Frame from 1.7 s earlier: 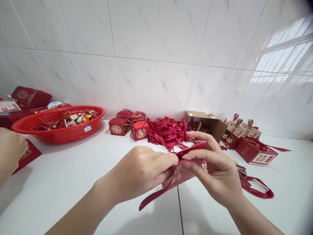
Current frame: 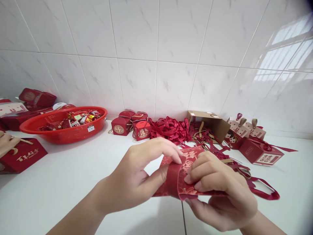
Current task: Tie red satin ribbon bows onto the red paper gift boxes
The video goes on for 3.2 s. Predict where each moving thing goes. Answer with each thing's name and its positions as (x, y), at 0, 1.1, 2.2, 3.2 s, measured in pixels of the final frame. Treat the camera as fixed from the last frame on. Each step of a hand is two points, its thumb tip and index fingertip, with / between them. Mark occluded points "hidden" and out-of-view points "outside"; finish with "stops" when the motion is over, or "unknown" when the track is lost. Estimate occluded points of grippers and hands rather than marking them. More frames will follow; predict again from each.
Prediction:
red floral paper gift bag: (186, 170) (191, 164) (195, 164) (195, 163)
dark red handle strap: (174, 183) (178, 201) (181, 208) (181, 207)
left hand: (169, 166)/(182, 167) (176, 189)/(188, 195) (182, 201)/(204, 184) (177, 178)/(189, 186)
right hand: (190, 192)/(194, 195) (198, 184)/(206, 190) (205, 188)/(215, 202) (201, 183)/(192, 175)

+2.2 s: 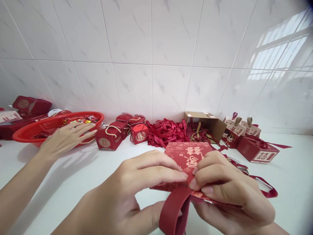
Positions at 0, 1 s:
left hand: (175, 205)/(196, 187) (171, 182)/(182, 190)
right hand: (199, 191)/(206, 204) (195, 185)/(185, 178)

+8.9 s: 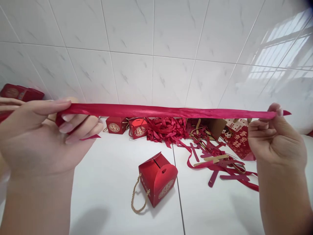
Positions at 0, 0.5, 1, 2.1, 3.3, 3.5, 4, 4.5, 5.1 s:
red gift box with rope handle: (157, 179) (157, 179) (161, 179) (160, 185) (163, 178) (167, 181) (169, 185) stops
red satin ribbon: (171, 112) (197, 129) (263, 171) (189, 199) (209, 199) (186, 183) (182, 185) (182, 186) (179, 169)

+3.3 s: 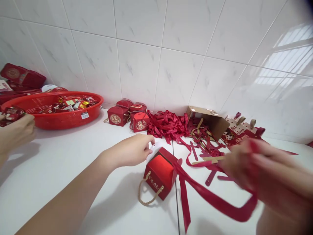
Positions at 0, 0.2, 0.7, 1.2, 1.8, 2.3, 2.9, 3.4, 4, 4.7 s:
red gift box with rope handle: (161, 173) (165, 176) (167, 180) (168, 180) (168, 178) (167, 170) (166, 171) (169, 172) (170, 172) (162, 168)
red satin ribbon: (210, 197) (186, 179) (181, 181) (181, 182) (179, 166) (168, 157) (167, 158) (170, 157) (170, 159) (164, 158)
left hand: (153, 149)/(155, 148) (156, 155)/(157, 154) (156, 157)/(160, 155) (161, 152)/(158, 159) (149, 133)/(150, 124) (157, 156)/(149, 154) (155, 159)/(154, 158) (161, 155)/(153, 158) (151, 163)/(146, 164) (142, 162)/(141, 161)
right hand: (217, 148)/(217, 164) (176, 156)/(183, 165) (165, 158)/(172, 167) (165, 159)/(171, 167) (186, 176)/(195, 177) (182, 163)/(193, 161) (188, 158)/(189, 163) (195, 159)/(203, 162) (197, 169)/(208, 166) (190, 164)/(200, 170)

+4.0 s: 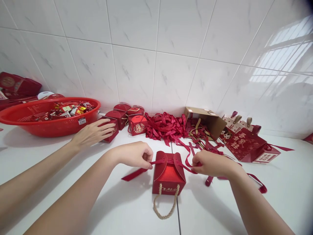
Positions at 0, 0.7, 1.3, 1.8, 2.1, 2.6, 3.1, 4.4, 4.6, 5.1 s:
red gift box with rope handle: (169, 174) (161, 171) (163, 161) stops
red satin ribbon: (169, 162) (163, 161) (163, 150) (163, 148) (164, 145) (165, 145) (167, 145) (167, 134) (165, 134) (167, 130)
left hand: (150, 167)/(144, 168) (141, 166)/(140, 165) (145, 158)/(139, 161) (140, 172)/(146, 161) (151, 146)/(154, 133) (150, 120)/(153, 125) (147, 106)/(147, 108) (167, 118)/(169, 109) (165, 117)/(166, 110) (139, 122)/(140, 104)
right hand: (196, 170)/(206, 166) (189, 166)/(199, 171) (184, 155)/(189, 160) (184, 174)/(180, 167) (183, 148)/(180, 141) (206, 123)/(200, 121) (210, 115)/(206, 114) (177, 122)/(170, 126) (177, 126)/(167, 130) (198, 130)/(194, 130)

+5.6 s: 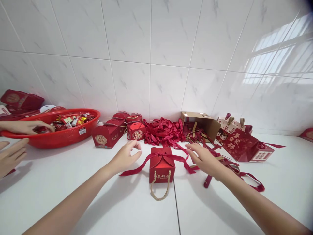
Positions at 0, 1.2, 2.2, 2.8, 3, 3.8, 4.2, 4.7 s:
red gift box with rope handle: (162, 166) (164, 170) (164, 176) (165, 179) stops
red satin ribbon: (162, 156) (164, 159) (167, 160) (167, 164) (166, 164) (164, 168) (164, 168) (165, 170)
left hand: (141, 153)/(140, 152) (154, 169)/(151, 172) (160, 166)/(167, 161) (166, 169)/(169, 171) (163, 165)/(162, 167) (159, 164)/(154, 173) (160, 162)/(149, 174) (155, 165)/(146, 176)
right hand: (188, 150)/(184, 149) (178, 154)/(182, 163) (169, 164)/(171, 166) (174, 171)/(174, 171) (175, 168)/(174, 169) (180, 168)/(182, 170) (180, 165)/(183, 169) (183, 169)/(188, 175)

